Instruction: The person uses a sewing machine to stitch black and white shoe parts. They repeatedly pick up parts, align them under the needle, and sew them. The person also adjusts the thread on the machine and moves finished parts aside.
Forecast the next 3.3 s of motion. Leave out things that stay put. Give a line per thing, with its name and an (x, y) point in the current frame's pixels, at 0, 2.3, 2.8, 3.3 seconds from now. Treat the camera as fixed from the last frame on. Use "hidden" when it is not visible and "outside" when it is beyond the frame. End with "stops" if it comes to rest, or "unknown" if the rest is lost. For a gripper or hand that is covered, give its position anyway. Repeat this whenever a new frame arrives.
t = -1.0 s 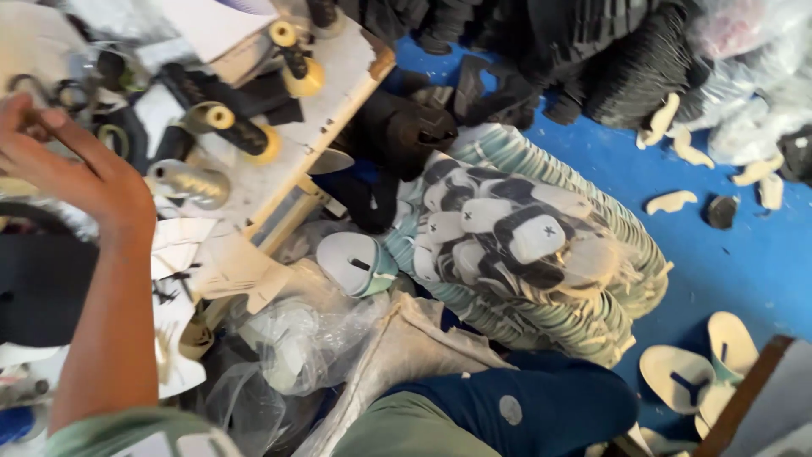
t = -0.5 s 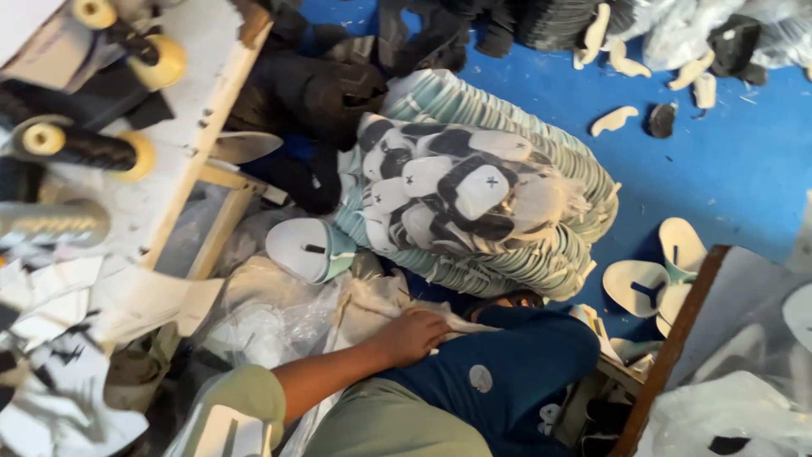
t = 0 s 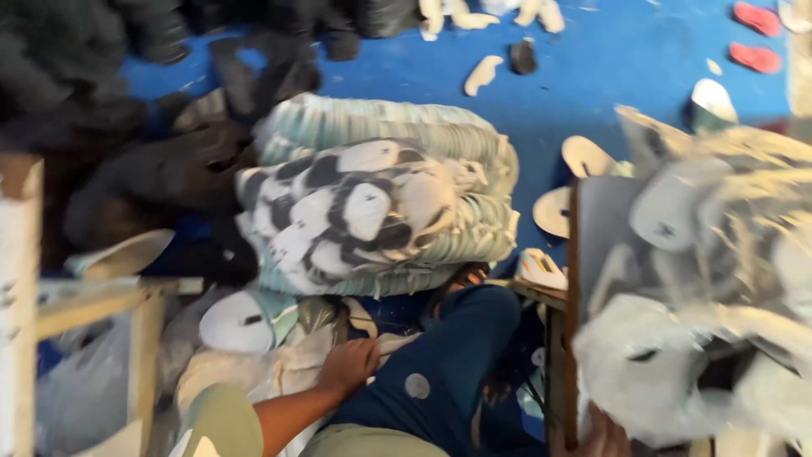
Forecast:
white sack seat cushion: (324, 366) outside outside outside

